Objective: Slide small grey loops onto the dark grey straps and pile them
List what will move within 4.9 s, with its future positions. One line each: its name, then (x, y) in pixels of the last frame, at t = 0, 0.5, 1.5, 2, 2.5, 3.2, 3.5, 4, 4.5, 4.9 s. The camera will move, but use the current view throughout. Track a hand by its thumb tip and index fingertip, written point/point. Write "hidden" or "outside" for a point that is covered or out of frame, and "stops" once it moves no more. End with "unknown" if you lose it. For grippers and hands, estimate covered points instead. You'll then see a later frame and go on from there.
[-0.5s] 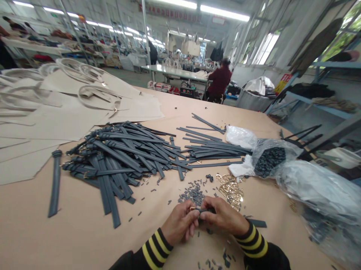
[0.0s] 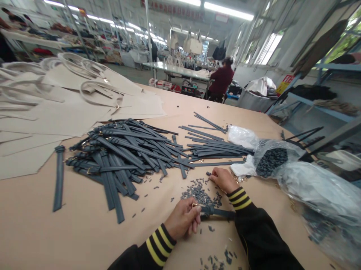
dark grey strap: (227, 214) (247, 212) (232, 203) (231, 203) (241, 210) (233, 207) (226, 202) (228, 203) (221, 207) (227, 209)
small grey loop: (209, 174) (211, 207) (206, 208) (205, 207) (207, 211) (205, 208) (203, 209) hidden hidden hidden
right hand: (211, 176)/(213, 177) (211, 207)/(213, 207) (209, 208)/(207, 207) (207, 206)/(207, 206) (210, 209)/(209, 207) (208, 209)/(205, 206) (206, 210)/(202, 206) (203, 211)/(203, 213) (218, 202)/(215, 201) (213, 177)/(211, 175)

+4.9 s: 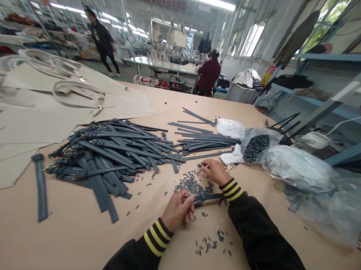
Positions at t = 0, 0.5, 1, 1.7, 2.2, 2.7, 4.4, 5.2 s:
dark grey strap: (217, 196) (202, 199) (201, 204) (198, 209) hidden hidden hidden hidden
dark grey strap: (41, 187) (41, 187) (41, 187) (41, 187) (41, 187) (36, 187) (66, 178) (69, 182)
dark grey strap: hidden hidden hidden hidden hidden hidden (209, 191) (201, 195)
left hand: (196, 197)/(192, 202) (196, 196)/(191, 201) (198, 201)/(194, 205) (199, 215)/(199, 207) (176, 199)/(174, 192) (44, 190)/(40, 190) (69, 136)/(69, 139) (189, 186)/(186, 194)
right hand: (203, 169)/(202, 167) (206, 199)/(207, 202) (203, 207)/(207, 216) unknown

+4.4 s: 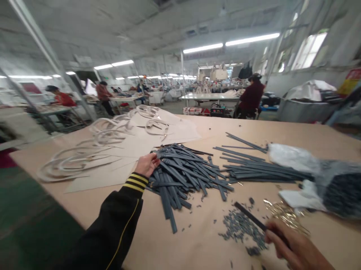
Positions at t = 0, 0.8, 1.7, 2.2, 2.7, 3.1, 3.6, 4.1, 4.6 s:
dark grey strap: (271, 232) (258, 234) (307, 261) outside outside outside (283, 220) (270, 226) (268, 222)
small grey loop: (252, 201) (252, 201) (252, 201) (252, 201) (252, 201) (250, 198) (258, 214) (255, 229) (250, 227)
left hand: (157, 155)/(157, 156) (243, 217)/(239, 226) (244, 219)/(242, 228) (250, 227)/(249, 231) (249, 234)/(254, 240) (257, 204)/(256, 200) (268, 215)/(265, 216) (263, 230)/(262, 232) (258, 225)/(255, 225)
right hand: (267, 236)/(267, 241) (263, 236)/(260, 242) (256, 236)/(252, 235) (259, 239)/(256, 241) (260, 245)/(256, 246) (282, 221)/(281, 226) (275, 220)/(276, 225) (265, 229)/(269, 235) (272, 224)/(273, 239)

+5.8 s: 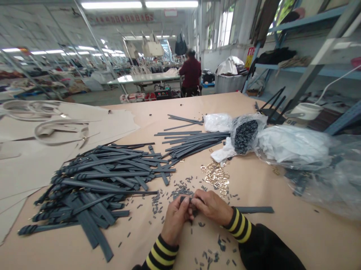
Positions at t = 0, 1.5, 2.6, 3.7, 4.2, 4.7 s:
dark grey strap: (237, 209) (204, 189) (201, 196) (198, 194) (196, 201) (197, 202)
gold metal buckle: hidden hidden (192, 205) (189, 199) (189, 199) (183, 195)
left hand: (189, 199)/(192, 204) (198, 197)/(201, 199) (191, 196)/(190, 204) (187, 195)/(187, 205) (188, 196)/(188, 203) (184, 192)/(183, 200)
right hand: (194, 201)/(195, 205) (200, 196)/(200, 202) (194, 201)/(201, 210) (195, 197)/(195, 199) (197, 199)/(194, 200) (199, 203)/(198, 205)

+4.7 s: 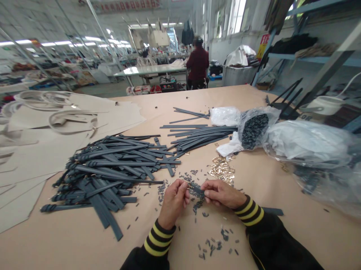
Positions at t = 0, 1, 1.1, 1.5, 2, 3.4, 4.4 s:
dark grey strap: (202, 194) (246, 205) (248, 205) (249, 205) (194, 193) (194, 190) (253, 208)
gold metal buckle: (188, 186) hidden hidden hidden hidden (199, 193) (198, 200)
left hand: (189, 182)/(188, 191) (196, 191)/(196, 193) (196, 193)/(196, 194) (195, 190)/(196, 190) (198, 192)/(196, 193) (197, 192)/(196, 193) (201, 201)/(197, 201)
right hand: (204, 194)/(203, 196) (199, 194)/(199, 195) (200, 194)/(200, 194) (201, 195)/(201, 196) (200, 196)/(203, 192) (199, 193)/(201, 196) (201, 201)/(203, 204)

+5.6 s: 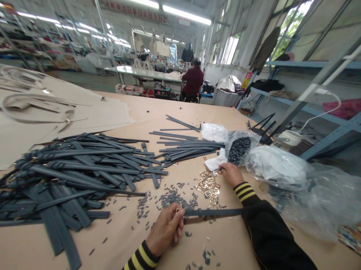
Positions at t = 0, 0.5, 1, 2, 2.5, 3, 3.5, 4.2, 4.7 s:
dark grey strap: (215, 213) (195, 205) (214, 195) (208, 194) (207, 194) (204, 209) (194, 216) (191, 213) (191, 216)
left hand: (186, 208)/(182, 219) (182, 204)/(180, 212) (182, 204)/(180, 212) (185, 207)/(184, 216) (186, 208)/(185, 213) (184, 207)/(182, 212) (188, 212)/(185, 216) (186, 213)/(184, 213) (187, 217)/(186, 217)
right hand: (224, 168)/(220, 167) (197, 203)/(195, 204) (190, 210)/(193, 205) (186, 211)/(186, 210) (185, 210)/(184, 210) (205, 208)/(205, 205) (197, 219)/(200, 229) (195, 216)/(200, 225) (194, 218)/(202, 226)

